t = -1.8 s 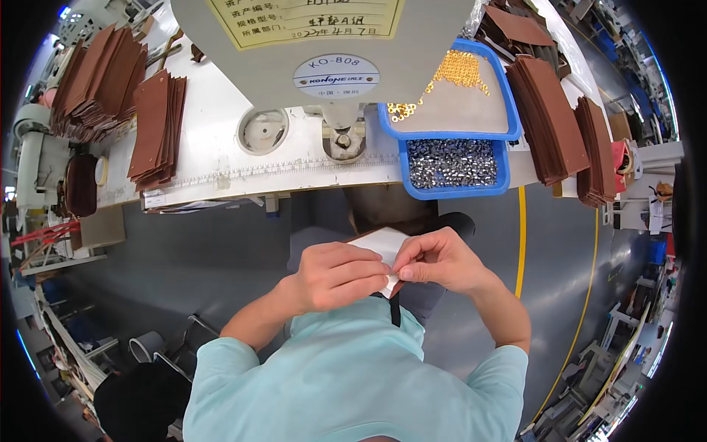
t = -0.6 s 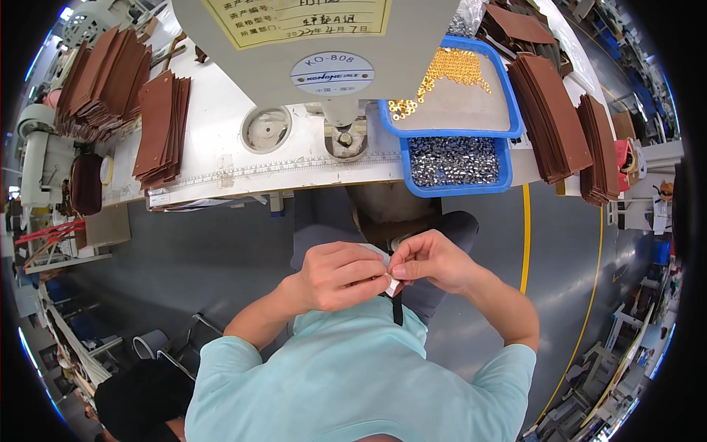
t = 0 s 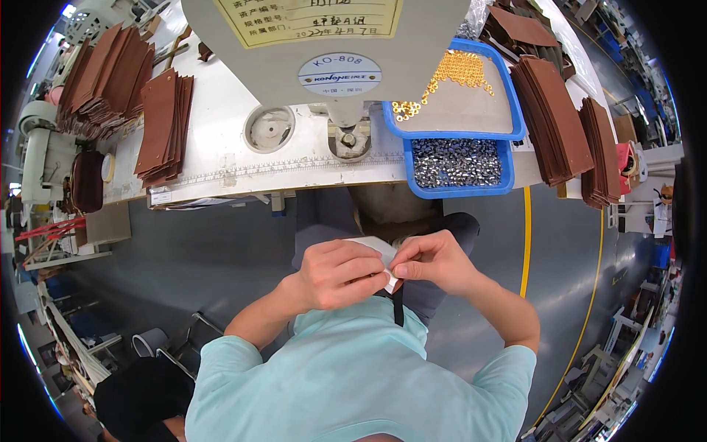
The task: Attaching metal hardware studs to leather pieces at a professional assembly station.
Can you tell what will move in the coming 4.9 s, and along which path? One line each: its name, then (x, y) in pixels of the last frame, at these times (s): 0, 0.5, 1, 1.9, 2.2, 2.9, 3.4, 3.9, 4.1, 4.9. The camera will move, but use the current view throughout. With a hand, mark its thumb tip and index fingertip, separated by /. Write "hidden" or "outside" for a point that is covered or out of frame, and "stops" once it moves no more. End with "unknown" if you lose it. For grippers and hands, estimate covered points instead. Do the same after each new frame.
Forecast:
brown leather panel with white backing: (378, 259) (387, 260) (389, 261) (365, 250) (391, 216) (403, 219) (401, 233) (397, 256) (401, 247) (419, 263)
small gold stud: hidden hidden hidden hidden hidden hidden hidden hidden (406, 214) (412, 244)
left hand: (378, 276)/(380, 276) (379, 270)/(384, 267) (400, 291)/(402, 241) (309, 248)/(308, 229) (338, 267)/(344, 256) (381, 256)/(386, 251) (397, 237)/(403, 224) (402, 222)/(409, 196) (398, 225)/(407, 201) (413, 252)/(413, 239)
right hand: (396, 273)/(391, 272) (390, 284)/(392, 258) (394, 270)/(395, 263) (434, 241)/(419, 212) (429, 127)/(425, 124) (445, 104)/(442, 100) (426, 192)/(427, 185) (419, 214)/(419, 209) (414, 218)/(414, 213) (438, 167)/(433, 158)

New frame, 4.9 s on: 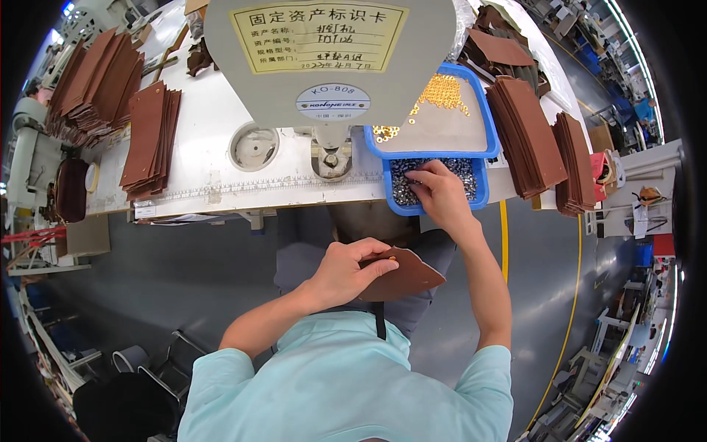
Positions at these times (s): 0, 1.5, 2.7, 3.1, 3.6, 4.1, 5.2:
brown leather panel with white backing: (400, 276) (371, 282) (369, 275) (374, 300) (385, 302) (382, 286) (395, 265)
left hand: (393, 266)/(393, 254) (385, 301)/(389, 304) (388, 314)/(387, 315) (388, 311)/(397, 311) (386, 307)/(394, 304) (400, 299)/(404, 265) (403, 267)/(393, 208)
right hand: (416, 185)/(411, 176) (409, 297)/(402, 288) (407, 310)/(402, 301) (406, 311)/(398, 304) (404, 320)/(399, 299) (409, 295)/(402, 289) (410, 264)/(411, 258)

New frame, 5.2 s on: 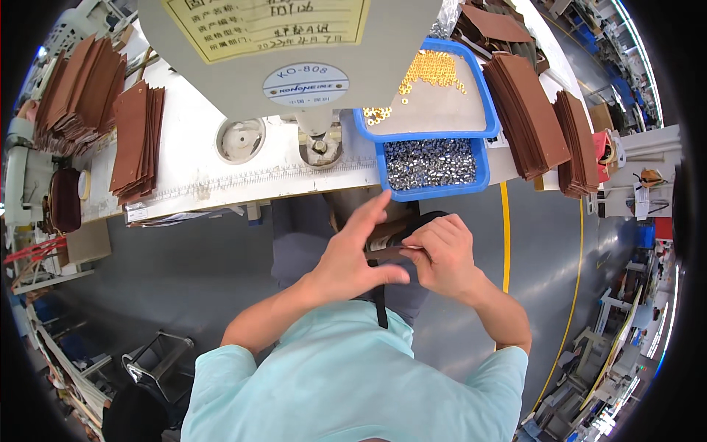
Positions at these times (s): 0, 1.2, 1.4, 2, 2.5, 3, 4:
brown leather panel with white backing: (392, 253) (377, 257) (380, 260) (374, 255) (380, 247) (377, 263) (399, 235)
small gold stud: hidden hidden hidden hidden (464, 94) (397, 246) hidden
left hand: (401, 256)/(388, 194) (370, 239)/(376, 220) (369, 246)/(380, 219) (365, 249)/(378, 227) (371, 237)/(386, 226) (375, 250)/(392, 236) (385, 259)/(395, 251)
right hand: (408, 251)/(410, 246) (423, 92)/(422, 89) (425, 95)/(423, 91) (430, 106)/(434, 102) (462, 107)/(461, 109) (398, 253)/(398, 240) (416, 172)/(412, 162)

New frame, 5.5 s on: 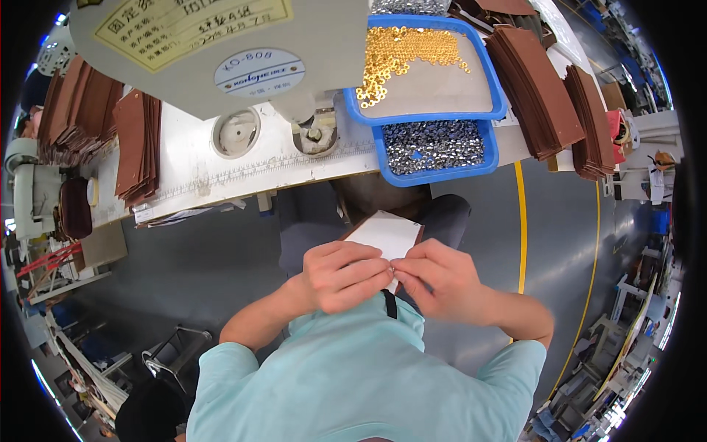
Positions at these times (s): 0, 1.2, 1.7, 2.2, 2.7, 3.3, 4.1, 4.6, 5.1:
brown leather panel with white backing: (383, 241) (412, 271) (282, 260) (192, 213) (130, 121) (129, 146) (118, 140) stops
brown leather panel with white backing: hidden hidden hidden hidden hidden (533, 75) (547, 81) (382, 210) (373, 225)
left hand: (377, 275)/(384, 271) (392, 267)/(397, 239) (256, 213)/(264, 209) (225, 212)/(208, 184) (123, 124)/(121, 101) (149, 154)/(120, 131) (308, 224)/(308, 202) (365, 194)/(376, 181) (335, 189)/(358, 187)
right hand: (400, 278)/(395, 266) (398, 267)/(406, 244) (382, 248)/(379, 238) (300, 244)/(293, 216) (365, 245)/(359, 228) (445, 174)/(446, 163) (563, 110)/(580, 94) (437, 231)/(433, 216) (448, 142)/(446, 134)

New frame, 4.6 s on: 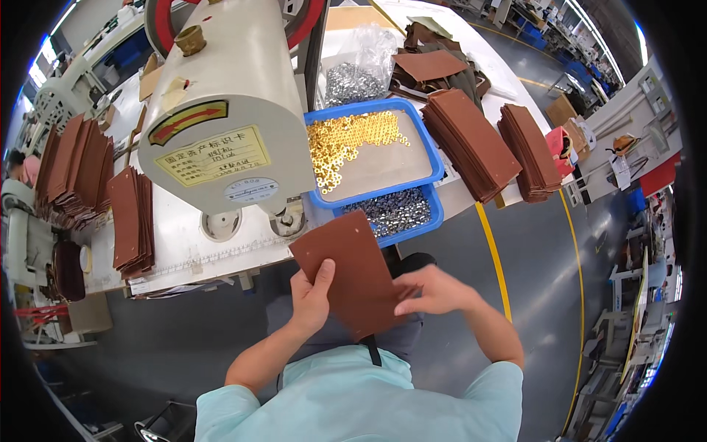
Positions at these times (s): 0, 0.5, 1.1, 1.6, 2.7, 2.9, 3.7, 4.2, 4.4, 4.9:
brown leather panel with white backing: (348, 274) (342, 288) (347, 298) (336, 295) (329, 282) (326, 270) (339, 314) (349, 298) (345, 282) (342, 281)
left hand: (333, 264)/(341, 252) (308, 263)/(327, 259) (330, 271)/(336, 261) (319, 265)/(322, 251) (332, 238)/(320, 202) (329, 230)/(321, 198) (334, 266)/(334, 251) (339, 248)/(333, 228) (337, 229)/(335, 210) (337, 228)/(340, 213)
right hand: (400, 285)/(395, 273) (400, 208)/(397, 202) (351, 180)/(346, 173) (382, 122)/(384, 108) (433, 150)/(437, 140) (423, 145)/(426, 134) (383, 155)/(381, 146) (396, 151)/(396, 142) (435, 157)/(439, 146) (434, 160)/(437, 145)

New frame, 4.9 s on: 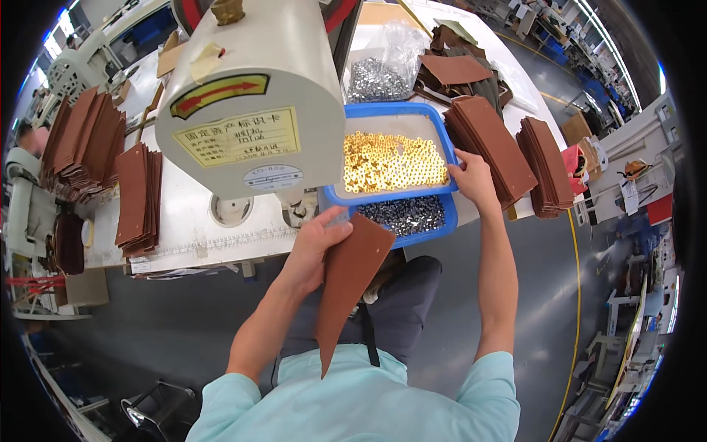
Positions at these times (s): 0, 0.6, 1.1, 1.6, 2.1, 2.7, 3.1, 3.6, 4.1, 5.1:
brown leather panel with white backing: (351, 278) (352, 299) (360, 294) (362, 303) (366, 312) (375, 302) (371, 304) (365, 289) (377, 303) (370, 306)
left hand: (351, 225)/(355, 210) (345, 254)/(348, 243) (346, 260)/(347, 249) (357, 276)/(367, 263) (361, 284)/(375, 277) (366, 293)/(374, 278) (371, 299)/(377, 283) (377, 302)/(379, 297) (379, 309)/(376, 306) (379, 322)/(383, 319)
right hand: (452, 166)/(456, 152) (413, 171)/(412, 168) (409, 187)/(409, 185) (375, 278)/(375, 270) (373, 287)/(376, 279) (376, 291)/(381, 282) (379, 290)/(382, 283) (382, 231)/(380, 225) (393, 291)/(387, 285) (394, 317)/(389, 313)

